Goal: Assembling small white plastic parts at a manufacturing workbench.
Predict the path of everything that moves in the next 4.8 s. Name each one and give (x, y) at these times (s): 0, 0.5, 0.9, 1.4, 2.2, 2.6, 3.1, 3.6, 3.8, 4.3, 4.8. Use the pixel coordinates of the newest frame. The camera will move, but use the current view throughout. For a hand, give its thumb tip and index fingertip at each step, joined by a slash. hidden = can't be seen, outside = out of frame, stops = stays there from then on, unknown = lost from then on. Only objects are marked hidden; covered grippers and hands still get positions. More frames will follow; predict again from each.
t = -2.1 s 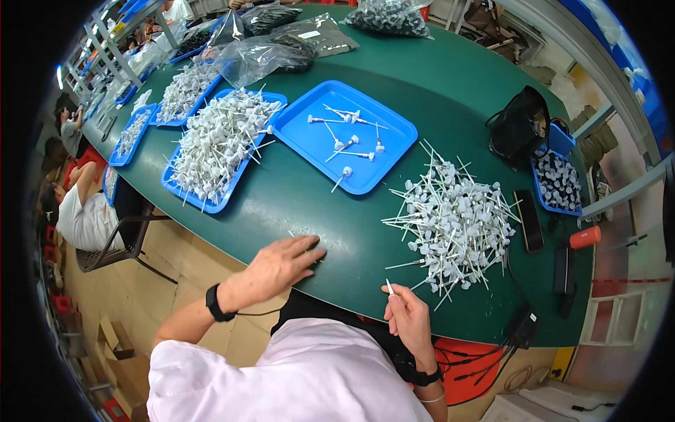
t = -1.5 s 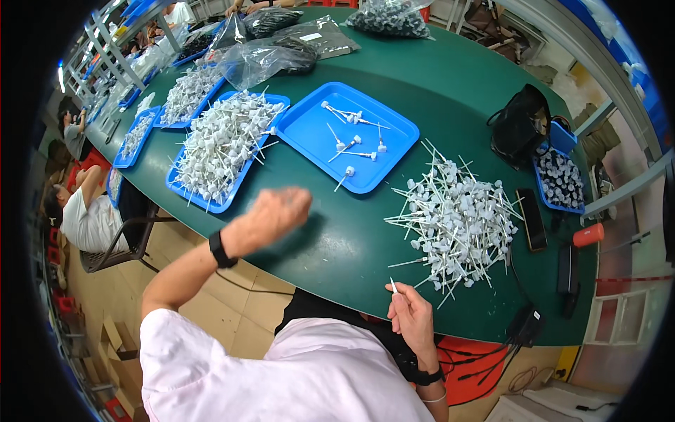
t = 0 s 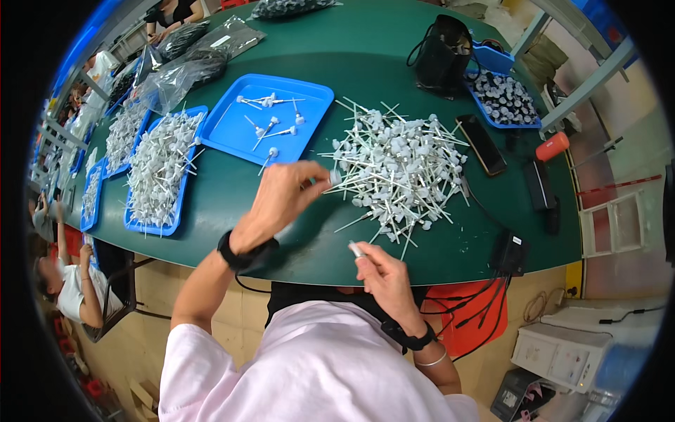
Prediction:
white-tipped tweezers: (356, 251) (338, 247) stops
white plastic part with thin stem: (334, 177) (328, 235) (332, 236) (330, 237) (329, 236) (330, 237) (329, 239) (329, 240) (328, 240) (326, 235) (329, 232)
left hand: (326, 188)/(324, 181) (329, 248)/(331, 234) (332, 246)/(333, 233) (331, 248)/(331, 234) (329, 246)/(328, 233) (332, 249)/(331, 234) (329, 249)/(329, 232) (327, 248)/(328, 234) (327, 248)/(328, 233) (323, 238)/(326, 229) (327, 241)/(327, 226)
right hand: (358, 259)/(352, 245) (343, 257)/(345, 242) (344, 250)/(347, 237) (343, 250)/(345, 237) (343, 250)/(346, 237) (343, 251)/(345, 240) (344, 248)/(340, 244) (342, 247)/(337, 261) (343, 245)/(335, 262) (339, 257)/(347, 254) (338, 252)/(341, 241)

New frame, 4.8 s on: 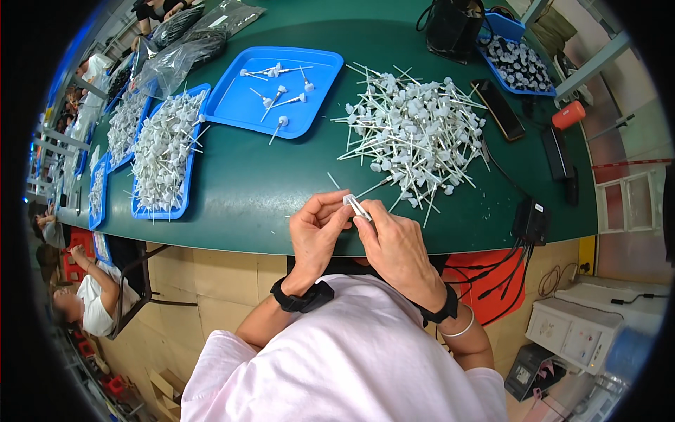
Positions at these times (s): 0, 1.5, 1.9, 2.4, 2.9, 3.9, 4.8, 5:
white-tipped tweezers: (362, 212) (361, 212) (366, 214) (367, 215) (368, 214) (375, 222) (368, 202) (366, 203)
right hand: (359, 219)/(362, 207) (364, 219)/(358, 217) (370, 214)/(359, 223) (373, 214)/(360, 225) (374, 217)/(366, 226) (380, 227)/(368, 225) (372, 214)/(370, 196) (369, 213)/(370, 197)

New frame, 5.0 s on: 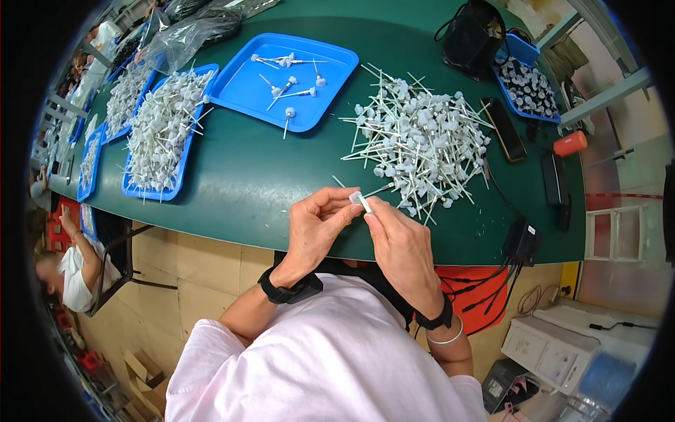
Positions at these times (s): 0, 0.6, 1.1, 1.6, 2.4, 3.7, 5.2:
white-tipped tweezers: (367, 207) (363, 207) (364, 207) (364, 208) (367, 214) (382, 213) (365, 221)
white plastic part with thin stem: (355, 197) (355, 199) (354, 200) (355, 202) (353, 205) (350, 199) (343, 192)
right hand: (369, 217)/(372, 202) (367, 218)/(368, 202) (367, 218)/(369, 201) (369, 220)/(369, 207) (373, 225)/(376, 217) (385, 224)/(390, 211) (366, 232)/(369, 215)

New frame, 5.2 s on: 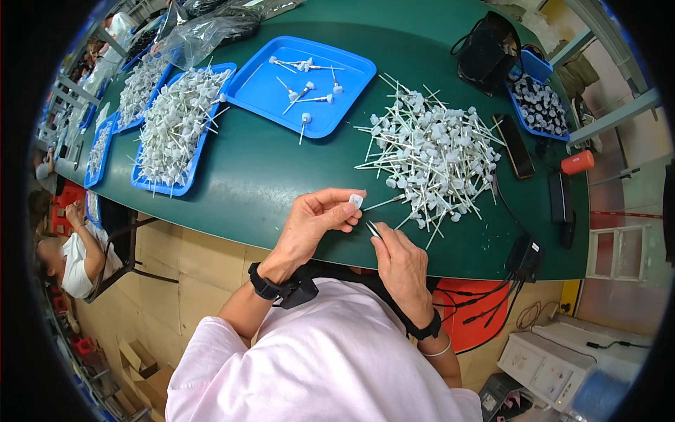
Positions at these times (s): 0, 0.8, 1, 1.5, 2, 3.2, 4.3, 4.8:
white-tipped tweezers: (374, 230) (378, 228) (380, 216) (363, 208) (362, 210) (394, 209) (403, 229) (374, 223)
white plastic part with thin stem: (355, 200) (351, 201) (356, 200) (357, 202) (356, 207) (336, 181) (308, 105) (308, 105)
white plastic part with thin stem: (408, 195) (408, 195) (408, 195) (408, 195) (408, 195) (408, 195) (364, 210) (363, 214)
white plastic part with thin stem: hidden hidden hidden hidden hidden hidden (371, 213) (325, 168)
left hand: (351, 205)/(360, 195) (349, 201)/(356, 195) (353, 205)/(360, 196) (355, 210)/(360, 197) (355, 214)/(358, 200) (334, 187)/(336, 170) (352, 219)/(348, 214) (351, 225)/(356, 207)
right hand: (374, 241)/(379, 225) (378, 238)/(384, 221) (382, 226)/(387, 208) (370, 220)/(371, 205) (374, 225)/(372, 210) (396, 220)/(401, 205) (404, 240)/(409, 224) (375, 235)/(381, 218)

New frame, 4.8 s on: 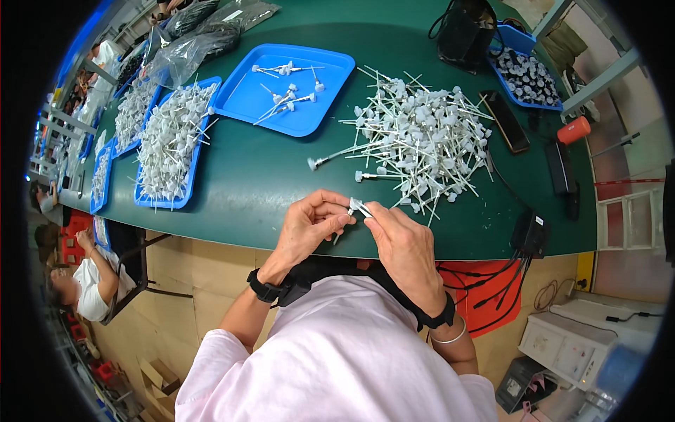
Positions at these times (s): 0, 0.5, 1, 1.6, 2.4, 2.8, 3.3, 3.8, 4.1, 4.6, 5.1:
white plastic part with thin stem: (312, 164) (312, 135) stops
left hand: (345, 217)/(348, 199) (345, 216)/(350, 211) (348, 225)/(348, 207) (349, 223)/(348, 206) (349, 224)/(351, 207) (348, 225)/(354, 205) (350, 223)/(354, 205) (349, 212)/(353, 200) (348, 207)/(352, 197) (352, 204)/(354, 192) (354, 209)/(352, 194)
right hand: (368, 223)/(372, 206) (367, 236)/(366, 213) (367, 229)/(368, 215) (367, 226)/(369, 213) (369, 227)/(370, 215) (370, 225)/(370, 218) (369, 222)/(363, 225) (369, 216)/(365, 224) (371, 222)/(373, 218) (369, 222)/(374, 211) (368, 220)/(374, 206)

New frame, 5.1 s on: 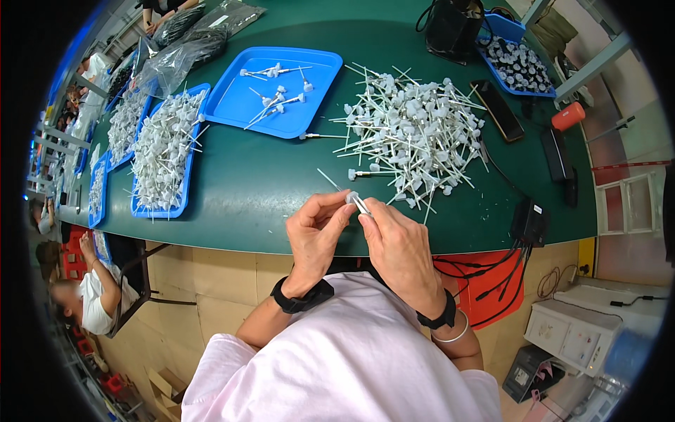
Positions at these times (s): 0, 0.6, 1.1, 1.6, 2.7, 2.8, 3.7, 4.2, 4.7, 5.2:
white-tipped tweezers: (363, 208) (362, 208) (363, 208) (363, 213) (364, 215) (364, 215) (369, 224) (364, 226) (366, 225) (364, 200)
right hand: (363, 218)/(368, 203) (364, 217)/(368, 207) (367, 218)/(367, 209) (369, 214)/(356, 222) (371, 216)/(357, 225) (372, 217)/(358, 224) (374, 230)/(366, 229) (370, 232)/(363, 232) (372, 231)/(367, 225) (376, 212)/(370, 195)

